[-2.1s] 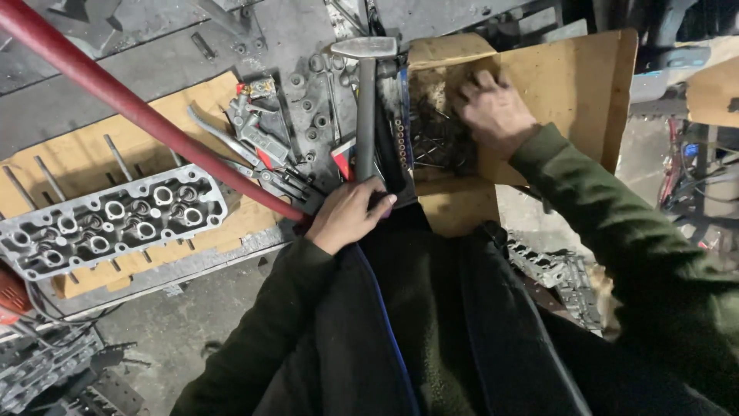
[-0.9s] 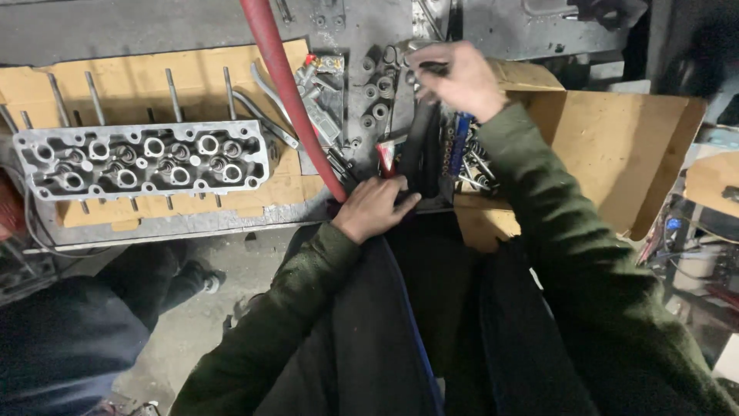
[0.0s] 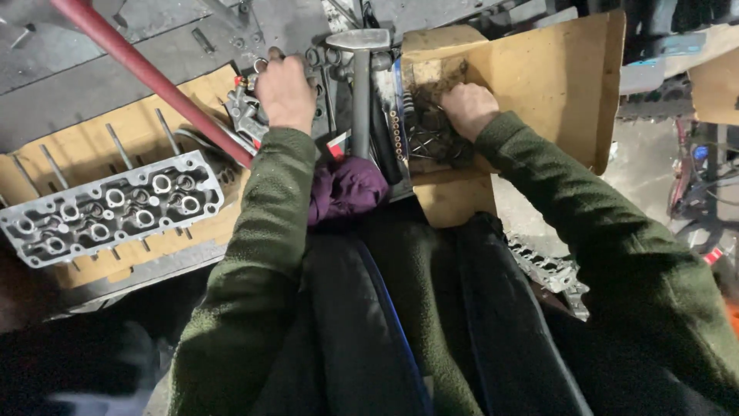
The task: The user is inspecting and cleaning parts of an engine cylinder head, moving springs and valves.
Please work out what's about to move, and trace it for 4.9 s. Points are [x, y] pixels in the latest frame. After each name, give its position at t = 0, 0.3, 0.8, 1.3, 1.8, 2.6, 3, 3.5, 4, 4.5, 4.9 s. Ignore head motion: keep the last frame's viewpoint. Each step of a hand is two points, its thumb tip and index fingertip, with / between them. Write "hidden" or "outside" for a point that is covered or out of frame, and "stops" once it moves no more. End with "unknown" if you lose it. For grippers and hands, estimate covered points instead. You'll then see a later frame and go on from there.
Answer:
dark valve spring: hidden hidden hidden [349, 174] [358, 184] [288, 151] [256, 126] [267, 122] [271, 118] hidden hidden
dark valve spring: hidden hidden hidden hidden [410, 109] [321, 127] [281, 121] [311, 111] [313, 80] [323, 100] hidden
left hand: [310, 86]/[301, 71] [298, 88]/[299, 83] [321, 91]/[319, 80] [358, 173]/[353, 164] [368, 182]/[363, 173] [296, 151]/[281, 143] [263, 124]/[254, 116] [270, 124]/[261, 122] [277, 136]/[268, 121] [282, 135]/[269, 121] [392, 157]/[386, 140]
right hand: [456, 107]/[458, 107] [456, 103]/[454, 88] [432, 102]/[429, 98] [411, 117]/[413, 109] [408, 122]/[424, 106] [313, 137]/[317, 110] [286, 126]/[277, 114] [311, 125]/[292, 104] [307, 75]/[305, 71] [312, 103]/[310, 83] [451, 125]/[451, 102]

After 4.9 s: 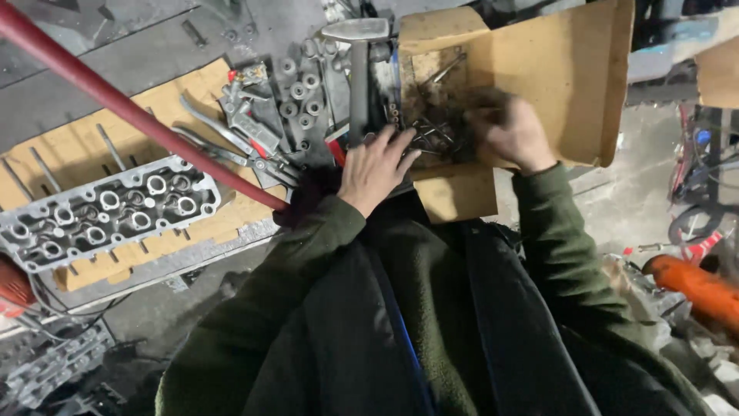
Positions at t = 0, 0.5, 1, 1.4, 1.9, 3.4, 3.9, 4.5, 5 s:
dark valve spring: hidden hidden [395, 135] [352, 173] [356, 181] [367, 185] [332, 155] [316, 152] [304, 150]
dark valve spring: hidden hidden hidden hidden hidden hidden hidden [436, 142] [418, 128]
left hand: [413, 147]/[406, 129] [414, 160]/[407, 134] [403, 144]/[393, 120] [360, 179]/[349, 159] [366, 188]/[359, 164] [373, 193]/[371, 171] [343, 165]/[334, 146] [315, 155]/[311, 141] [426, 132]/[421, 110]
right hand: [473, 115]/[475, 92] [445, 124]/[447, 106] [440, 134]/[436, 123] [455, 148]/[449, 141] [457, 151]/[435, 128] [436, 147]/[422, 137] [437, 152]/[421, 140] [455, 135]/[445, 136] [436, 124]/[432, 122]

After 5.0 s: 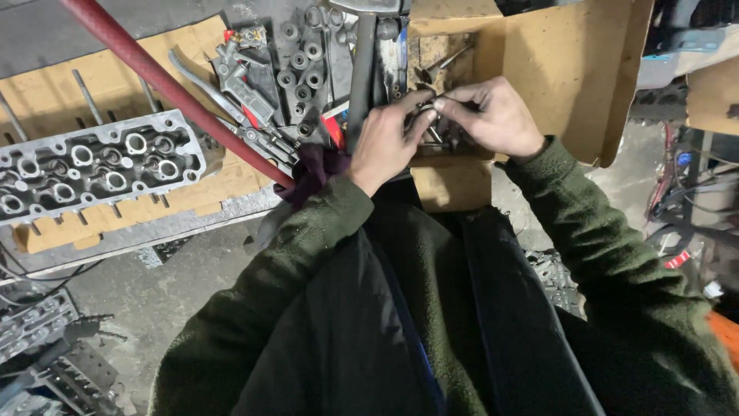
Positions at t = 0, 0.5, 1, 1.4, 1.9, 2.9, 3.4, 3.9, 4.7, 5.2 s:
dark valve spring: [423, 110] [375, 145] [374, 144] [350, 144] [315, 126] hidden hidden hidden hidden hidden
left hand: [432, 113]/[428, 91] [381, 144]/[377, 133] [378, 139]/[374, 131] [349, 143]/[345, 135] [317, 153]/[287, 103] [426, 171]/[440, 156] [428, 115]/[423, 119] [425, 81]/[425, 85] [434, 162]/[438, 160] [431, 128]/[437, 117]
right hand: [441, 106]/[437, 105] [466, 136]/[468, 130] [391, 156]/[391, 142] [360, 159]/[355, 125] [329, 137]/[318, 104] [452, 150]/[453, 138] [493, 110]/[495, 73] [496, 95]/[491, 67] [463, 62]/[461, 55] [460, 66]/[455, 43]

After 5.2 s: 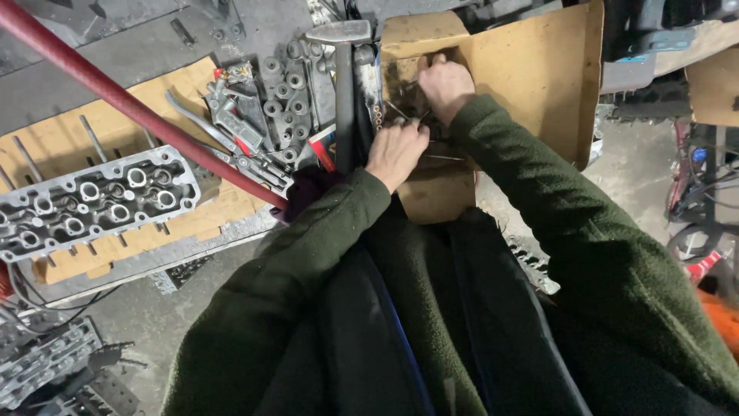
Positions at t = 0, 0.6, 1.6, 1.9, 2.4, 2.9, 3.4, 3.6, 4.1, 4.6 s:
purple rag: [305, 193] [305, 193] [305, 193] [305, 193] [346, 191] [302, 242] [256, 290] [258, 286] [257, 321] [250, 322]
left hand: [413, 142]/[418, 131] [409, 109]/[405, 111] [414, 94]/[413, 96] [412, 98]/[415, 98] [342, 149]/[334, 144] [246, 294]/[237, 289] [182, 365]/[168, 364] [171, 369]/[160, 364] [184, 368]/[190, 356] [180, 352]/[188, 340]
right hand: [437, 80]/[431, 60] [447, 82]/[443, 64] [452, 103]/[435, 80] [433, 116]/[434, 99] [362, 187]/[365, 175] [286, 294]/[274, 263] [212, 356]/[203, 295] [234, 332]/[232, 310] [225, 347]/[222, 327] [206, 361]/[195, 345]

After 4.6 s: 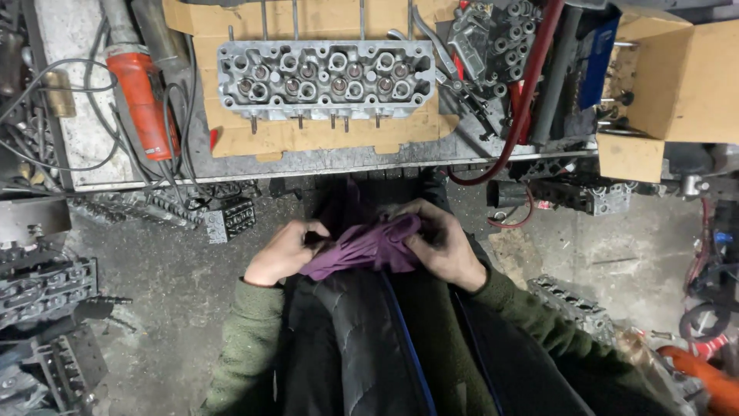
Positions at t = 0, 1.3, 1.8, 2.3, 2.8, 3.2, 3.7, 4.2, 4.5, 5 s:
purple rag: [367, 245] [389, 202] [398, 210] [392, 213] [399, 209] [398, 211] [395, 207] [398, 200] [394, 203] [385, 191]
left hand: [322, 238]/[327, 231] [365, 222]/[377, 180] [387, 223]/[389, 221] [368, 235]/[387, 209] [375, 248]/[376, 218] [385, 243]/[383, 217] [372, 242]/[373, 214] [369, 237]/[374, 204] [377, 241]/[378, 201] [335, 216]/[342, 180]
right hand: [408, 233]/[401, 213] [422, 212]/[417, 185] [421, 213]/[433, 208] [420, 224]/[412, 185] [421, 214]/[426, 206] [422, 217]/[423, 200] [410, 212]/[412, 197] [429, 196]/[431, 180] [407, 212]/[406, 182] [428, 205]/[404, 152]

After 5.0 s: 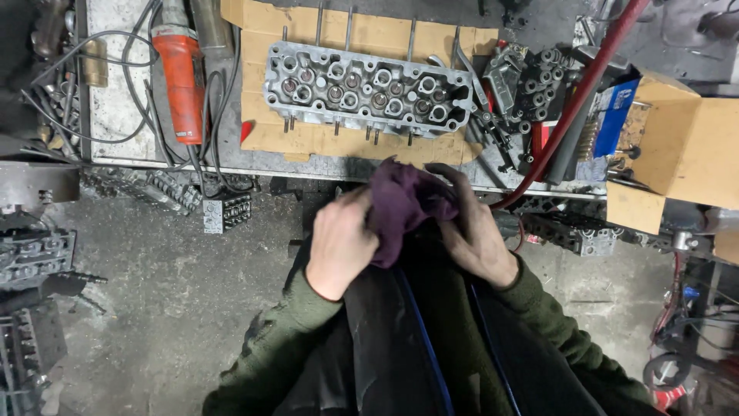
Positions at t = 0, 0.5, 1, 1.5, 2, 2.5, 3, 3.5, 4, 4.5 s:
purple rag: [404, 205] [424, 208] [418, 193] [428, 234] [432, 251] [413, 232] [432, 215] [435, 211] [446, 217] [525, 190]
small metal spring seat washer: hidden hidden [432, 211] [427, 217] [407, 214] [389, 211] [304, 71] [307, 76] hidden hidden
left hand: [358, 223]/[369, 189] [428, 220]/[429, 200] [418, 220]/[423, 198] [403, 242]/[429, 219] [405, 252]/[417, 223] [381, 210]/[389, 193] [302, 65]/[295, 60] [298, 85]/[293, 70] [417, 226]/[415, 179] [482, 172]/[493, 139]
right hand: [451, 223]/[435, 170] [444, 218]/[440, 202] [445, 227]/[444, 204] [438, 245]/[434, 218] [445, 258]/[445, 237] [431, 235]/[427, 214] [467, 222]/[463, 217] [463, 223]/[457, 221] [476, 253]/[471, 230] [569, 242]/[588, 214]

